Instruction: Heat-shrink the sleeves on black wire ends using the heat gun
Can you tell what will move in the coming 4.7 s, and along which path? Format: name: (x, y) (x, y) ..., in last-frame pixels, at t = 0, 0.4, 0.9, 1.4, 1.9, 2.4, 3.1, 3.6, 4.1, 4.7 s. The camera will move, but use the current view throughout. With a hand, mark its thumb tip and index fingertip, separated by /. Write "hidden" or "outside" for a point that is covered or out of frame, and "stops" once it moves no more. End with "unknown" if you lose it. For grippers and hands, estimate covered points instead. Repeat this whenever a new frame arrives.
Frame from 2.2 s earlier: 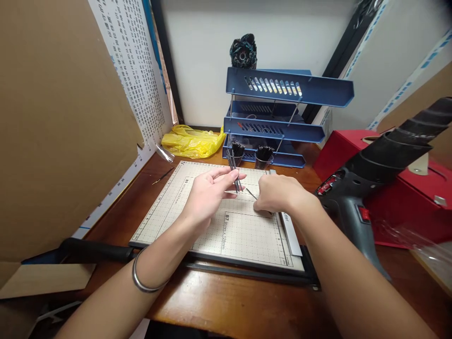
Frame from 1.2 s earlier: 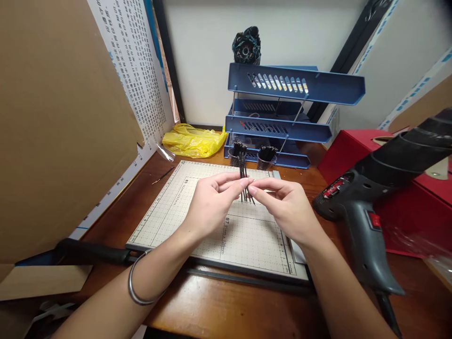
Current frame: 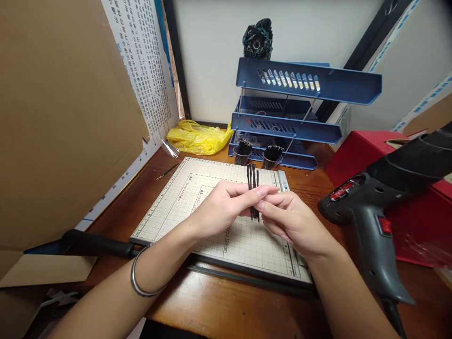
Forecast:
left hand: (270, 190)/(280, 197) (266, 183)/(279, 192) (264, 181)/(279, 191) (263, 181)/(277, 187) (266, 180)/(277, 187) (268, 182)/(278, 193) (265, 183)/(274, 191) (269, 185)/(274, 192) (270, 187)/(273, 189) (270, 183)/(257, 183)
right hand: (253, 200)/(258, 229) (251, 201)/(252, 226) (252, 200)/(258, 228) (254, 194)/(276, 223) (250, 200)/(254, 223) (253, 196)/(254, 218) (248, 203)/(245, 219) (252, 199)/(247, 219) (248, 203)/(251, 222) (251, 196)/(240, 213)

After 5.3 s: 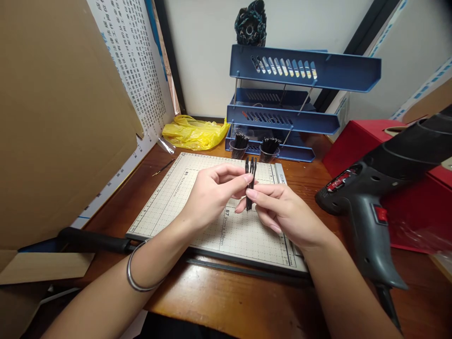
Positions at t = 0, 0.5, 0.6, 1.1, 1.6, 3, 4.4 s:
bundle of black wires: (250, 184) (251, 187) (251, 186) (241, 174) (255, 181) (259, 186) (262, 193)
left hand: (262, 175)/(249, 179) (264, 177)/(264, 193) (264, 178)/(264, 195) (250, 162)/(257, 172) (267, 185)/(270, 195) (279, 206)/(277, 189) (286, 205)/(285, 196)
right hand: (245, 189)/(238, 211) (246, 195)/(241, 220) (247, 194)/(240, 218) (242, 213)/(240, 232) (232, 206)/(248, 235) (239, 204)/(262, 231) (237, 207)/(259, 234)

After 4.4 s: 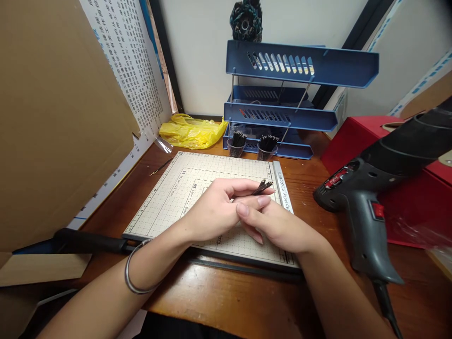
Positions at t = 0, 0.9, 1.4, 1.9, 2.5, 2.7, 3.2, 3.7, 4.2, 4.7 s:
bundle of black wires: (258, 191) (256, 184) (255, 181) (252, 176) (247, 173) (246, 172) (239, 172) (250, 175) (246, 178) (246, 178)
left hand: (281, 202)/(282, 194) (272, 193)/(276, 188) (269, 190)/(276, 193) (264, 186)/(270, 193) (262, 178)/(258, 197) (261, 176)/(261, 192) (251, 165)/(255, 169) (256, 171)/(252, 166) (251, 171)/(248, 169) (253, 170)/(249, 170)
right hand: (232, 206)/(256, 232) (242, 187)/(250, 220) (244, 184)/(262, 217) (246, 179)/(255, 212) (264, 167)/(263, 212) (264, 165)/(243, 207) (243, 183)/(240, 195) (245, 180)/(236, 190) (241, 186)/(232, 199) (242, 185)/(236, 204)

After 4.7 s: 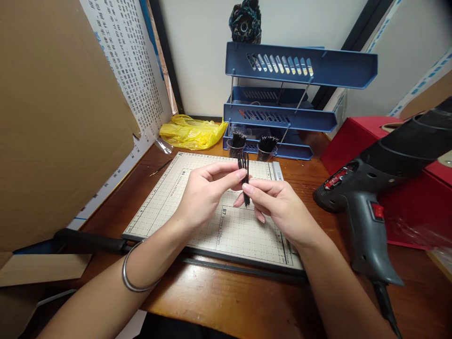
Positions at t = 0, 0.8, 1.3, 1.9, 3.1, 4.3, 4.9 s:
left hand: (252, 171)/(248, 171) (247, 170)/(245, 170) (250, 169)/(250, 167) (248, 167)/(242, 164) (246, 166)/(245, 169) (252, 167)/(258, 172) (248, 167)/(241, 170)
right hand: (240, 186)/(235, 204) (240, 185)/(238, 205) (239, 188)/(237, 208) (239, 186)/(234, 203) (238, 189)/(228, 198) (236, 187)/(234, 210) (238, 186)/(235, 209)

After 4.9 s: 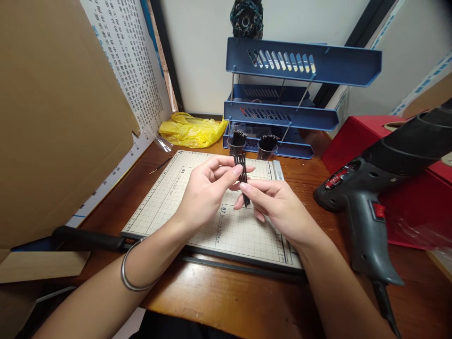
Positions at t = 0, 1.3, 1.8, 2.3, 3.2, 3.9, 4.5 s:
left hand: (248, 165)/(241, 168) (248, 165)/(245, 168) (250, 164)/(253, 168) (238, 158)/(251, 164) (240, 160)/(237, 163) (236, 154)/(240, 164) (241, 159)/(246, 162)
right hand: (238, 185)/(235, 207) (236, 188)/(232, 208) (235, 190)/(232, 213) (235, 192)/(226, 206) (235, 189)/(227, 203) (238, 189)/(229, 199) (250, 174)/(244, 185)

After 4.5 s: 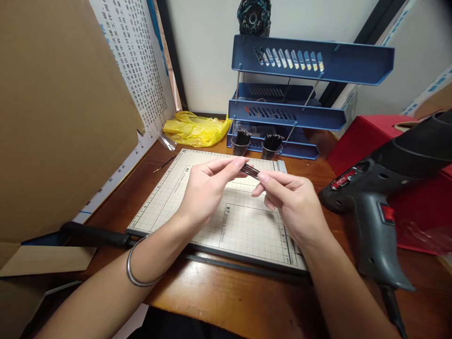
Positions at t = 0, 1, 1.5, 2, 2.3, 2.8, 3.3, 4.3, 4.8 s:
bundle of black wires: (253, 172) (256, 181) (249, 166) (263, 179) (271, 183) (269, 186) (267, 186) (283, 182) (288, 183)
left hand: (247, 158)/(252, 161) (262, 172)/(251, 178) (250, 158)/(241, 165) (262, 176)/(254, 178) (270, 187)/(261, 189) (269, 183)/(263, 194) (263, 178)/(258, 192) (271, 181)/(265, 181) (266, 182)/(263, 179)
right hand: (256, 174)/(250, 185) (258, 177)/(251, 179) (248, 185)/(271, 133) unknown

